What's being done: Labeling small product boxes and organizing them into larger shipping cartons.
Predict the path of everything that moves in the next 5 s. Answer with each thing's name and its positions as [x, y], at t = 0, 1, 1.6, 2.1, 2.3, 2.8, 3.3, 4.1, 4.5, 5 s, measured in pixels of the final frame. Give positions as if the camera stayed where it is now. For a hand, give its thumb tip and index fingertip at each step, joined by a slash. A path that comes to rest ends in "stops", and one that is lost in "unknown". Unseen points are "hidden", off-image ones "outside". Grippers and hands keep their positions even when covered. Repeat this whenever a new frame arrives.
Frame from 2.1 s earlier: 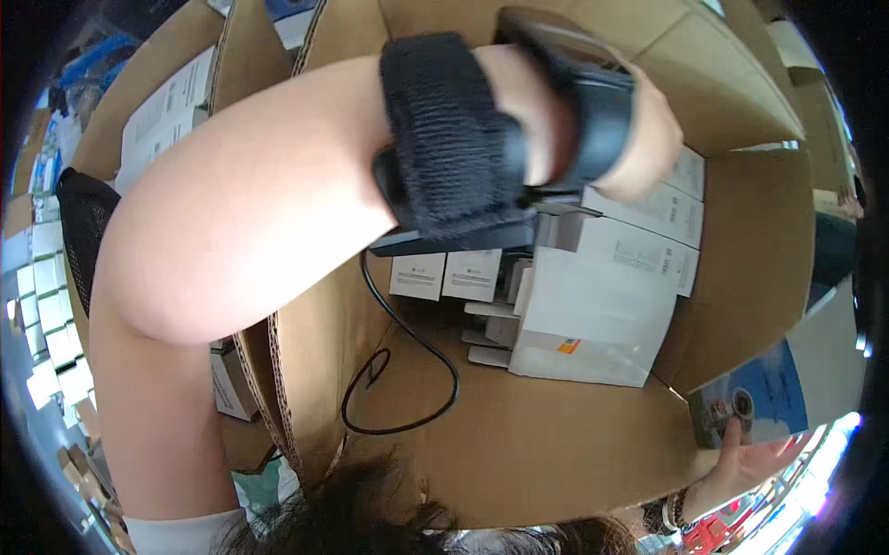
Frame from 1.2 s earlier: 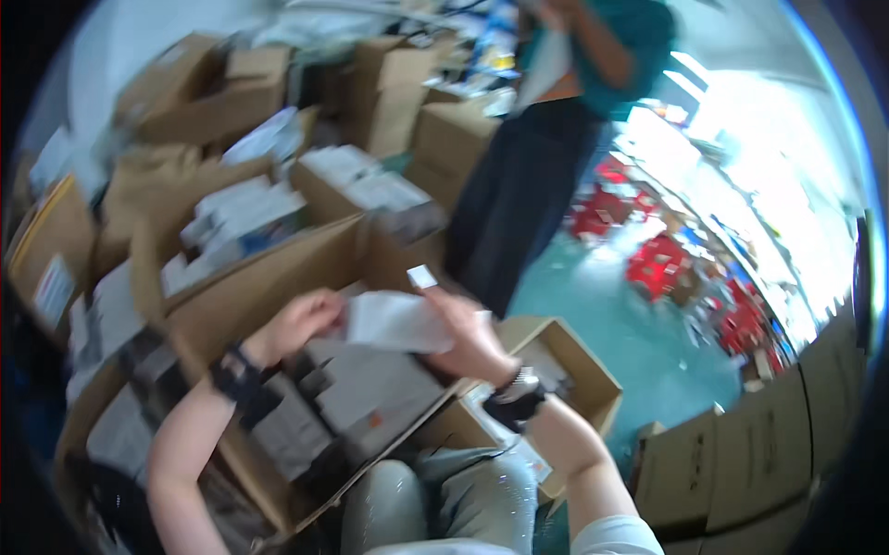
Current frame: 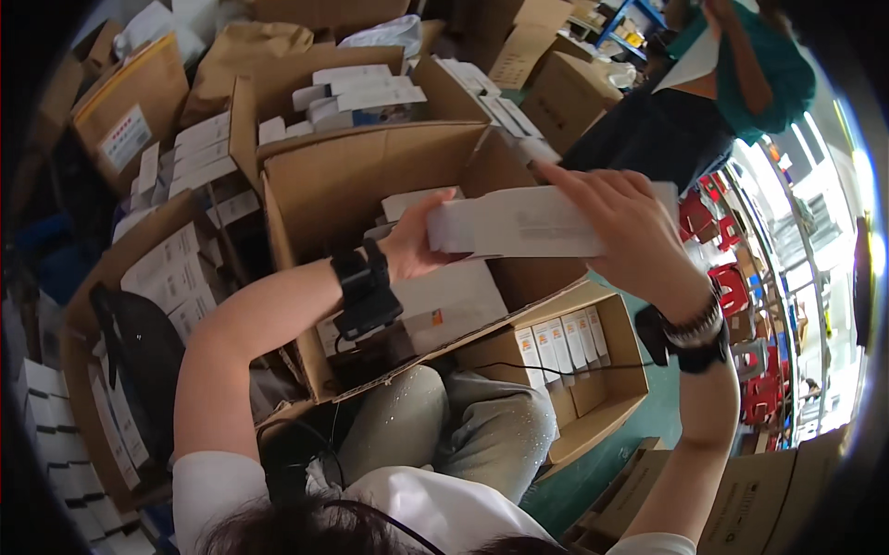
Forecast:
blue and white product box: [556, 222] [662, 390] [613, 355] [619, 358] [621, 358] [622, 335] [554, 293] [545, 254] [545, 245] [485, 196]
white plastic tray with handheld fan: [444, 228] [517, 243] [512, 267] [517, 281] [519, 284] [519, 280] [500, 261] hidden hidden hidden
small orange QR sticker: hidden hidden [681, 378] [677, 382] [677, 385] hidden hidden [632, 240] [629, 221] [577, 189]
left hand: [448, 187]/[476, 206] [449, 198]/[476, 210] [465, 232]/[477, 219] [474, 264]/[491, 216] [475, 268]/[492, 214] [497, 242]/[495, 231] [508, 265]/[494, 239] [467, 208]/[504, 228] [510, 276]/[517, 220] [483, 206]/[468, 194]
right hand: [589, 246]/[546, 170] [648, 369]/[701, 364] [617, 380]/[674, 361] [613, 380]/[655, 361] [615, 380]/[656, 365] [614, 361]/[643, 331] [558, 326]/[585, 289] [552, 299]/[635, 256] [538, 278]/[630, 228] [485, 250]/[578, 200]

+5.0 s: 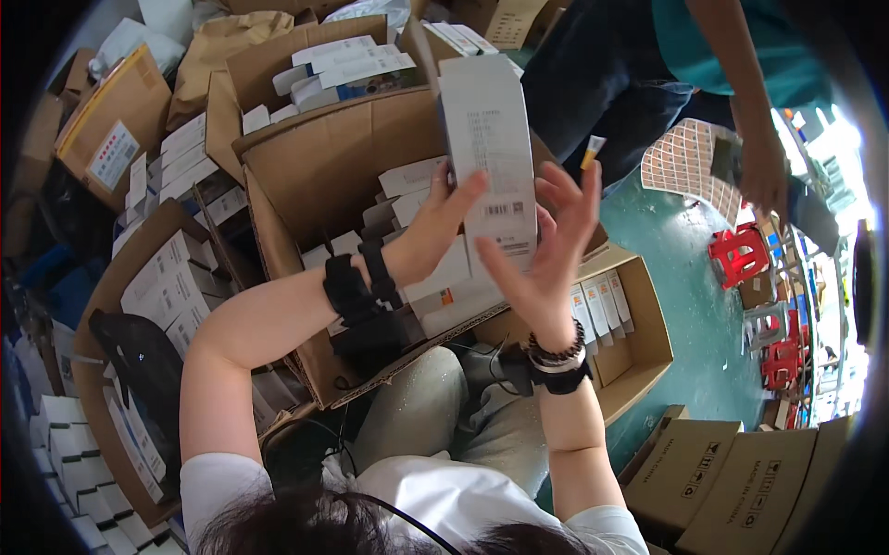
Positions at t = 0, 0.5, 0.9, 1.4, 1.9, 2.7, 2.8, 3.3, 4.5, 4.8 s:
blue and white product box: [489, 164] [506, 174] [500, 182] [505, 186] [503, 186] [505, 190] [505, 190] hidden [505, 191] [503, 192]
small orange QR sticker: [593, 150] [525, 246] [510, 244] [490, 302] [535, 264] [510, 242] stops
left hand: [485, 176]/[471, 162] [492, 175]/[473, 166] [496, 179]/[464, 164] [498, 180]/[483, 170] [499, 181]/[471, 170] stops
right hand: [491, 226]/[596, 163] [540, 244]/[545, 228] [520, 244]/[553, 233] [513, 289]/[532, 282] [547, 265]/[571, 251] [525, 242]/[553, 232] stops

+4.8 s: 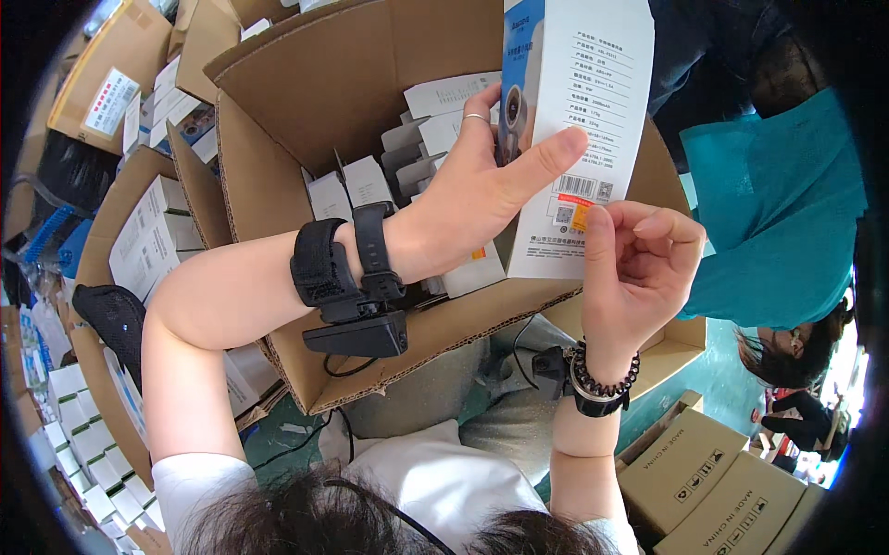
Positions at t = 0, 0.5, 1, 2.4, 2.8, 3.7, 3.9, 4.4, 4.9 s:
blue and white product box: [574, 133] [571, 131] [565, 122] [591, 123] [620, 114] [664, 406] [663, 404] [678, 391] [660, 334]
small orange QR sticker: [575, 212] [571, 213] [569, 210] [571, 203] [631, 320] [667, 435] [667, 433] hidden hidden
left hand: [576, 135]/[524, 96] [579, 140]/[519, 94] [577, 144]/[504, 88] [551, 182]/[528, 92] [544, 240]/[536, 88] outside [703, 381]/[724, 344] [601, 409]/[615, 387] [554, 442]/[557, 425]
right hand: [590, 217]/[640, 222] [584, 213]/[633, 223] [580, 215]/[624, 204] [566, 234]/[639, 149] [535, 213]/[699, 173] [637, 439]/[696, 393] [642, 434]/[685, 401] [671, 407]/[697, 391] [658, 341]/[681, 323]

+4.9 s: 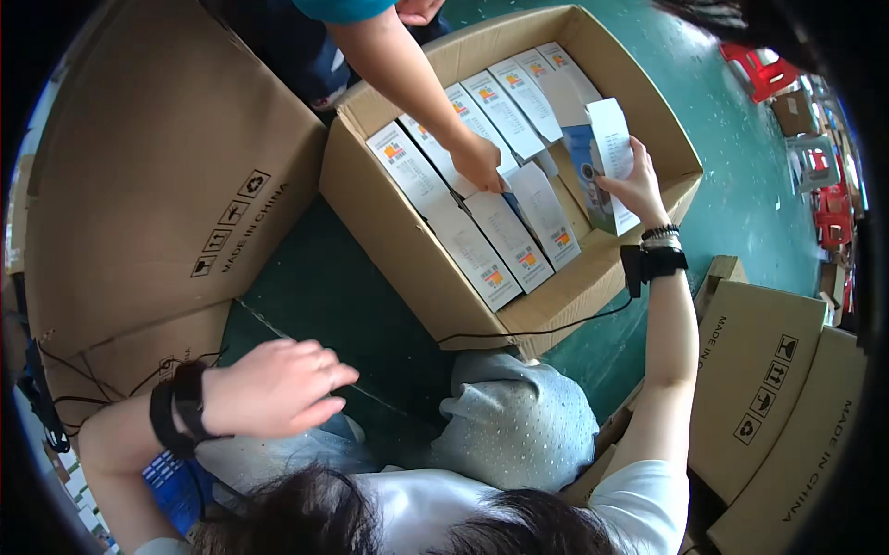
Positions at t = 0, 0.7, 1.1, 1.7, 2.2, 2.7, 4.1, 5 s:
blue and white product box: [603, 166] [581, 188] [578, 185] [570, 190] [577, 185] [578, 183] [570, 198] [548, 193]
small orange QR sticker: hidden hidden hidden [597, 216] [599, 216] [602, 217] [593, 233] [565, 218]
left hand: [337, 413]/[353, 380] [449, 244]/[458, 224] [491, 203]/[515, 176] [460, 200]/[484, 172] [479, 192]/[499, 166] [496, 160]/[498, 144] [485, 140]/[516, 126] [459, 124]/[481, 114]
right hand: [605, 178]/[630, 136] [578, 199]/[590, 156] [574, 201]/[587, 161] [568, 211]/[583, 165] [572, 209]/[588, 166] [575, 210]/[591, 167] [564, 224]/[586, 184] [556, 199]/[570, 184]

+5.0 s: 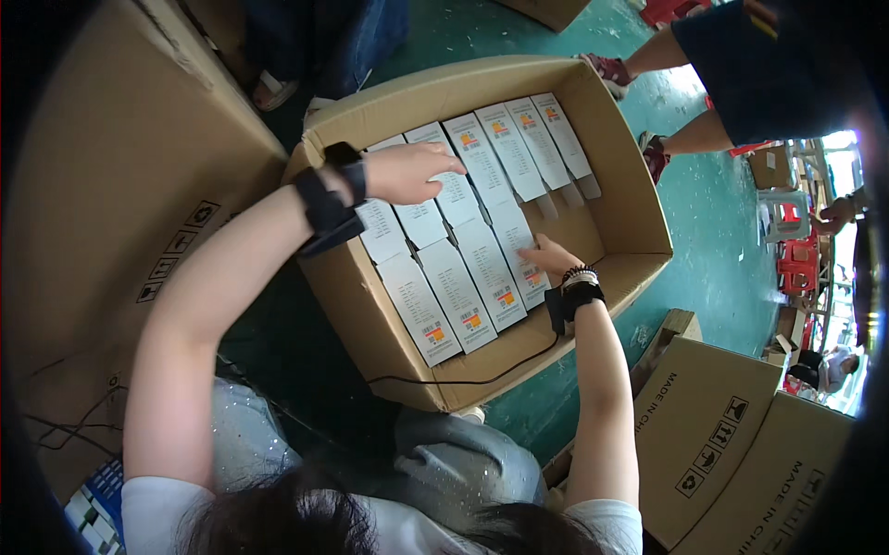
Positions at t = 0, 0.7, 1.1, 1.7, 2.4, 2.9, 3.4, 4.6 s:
blue and white product box: [520, 251] [530, 269] stops
small orange QR sticker: [532, 276] [542, 296] stops

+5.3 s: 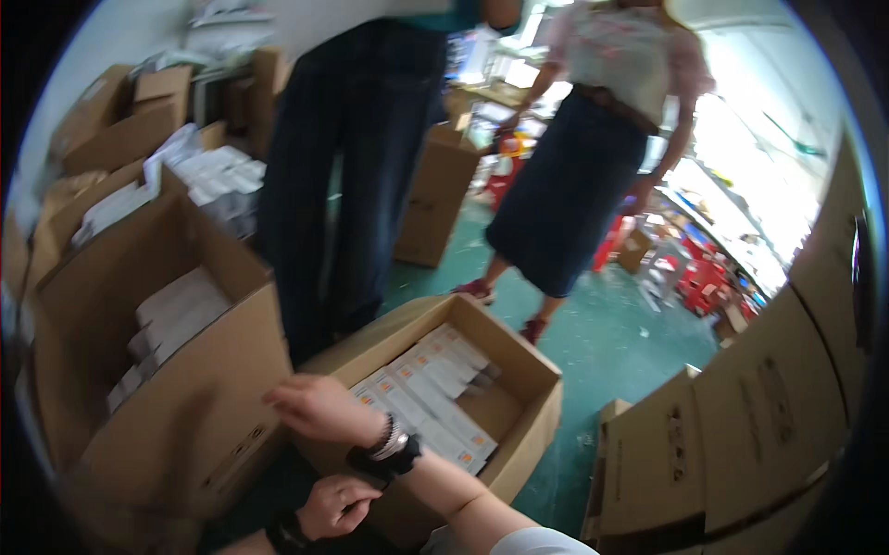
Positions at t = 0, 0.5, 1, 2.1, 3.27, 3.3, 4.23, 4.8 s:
white sticker backing sheet: [187, 316] [187, 316] [187, 316] [187, 316] [170, 356] [163, 341] [139, 244] [115, 338]
left hand: [365, 500]/[375, 496] [229, 475]/[238, 467] [88, 282]/[89, 278] [155, 373]/[156, 367] [131, 315]/[130, 302] [125, 308]/[124, 294] [92, 296]/[108, 261] [90, 288]/[101, 250]
right hand: [285, 410]/[273, 399] [305, 373]/[294, 368] [334, 365]/[319, 359] [184, 345]/[190, 344] [178, 311]/[170, 303] [173, 305]/[165, 297] [144, 205]/[125, 207] [106, 283]/[88, 296]

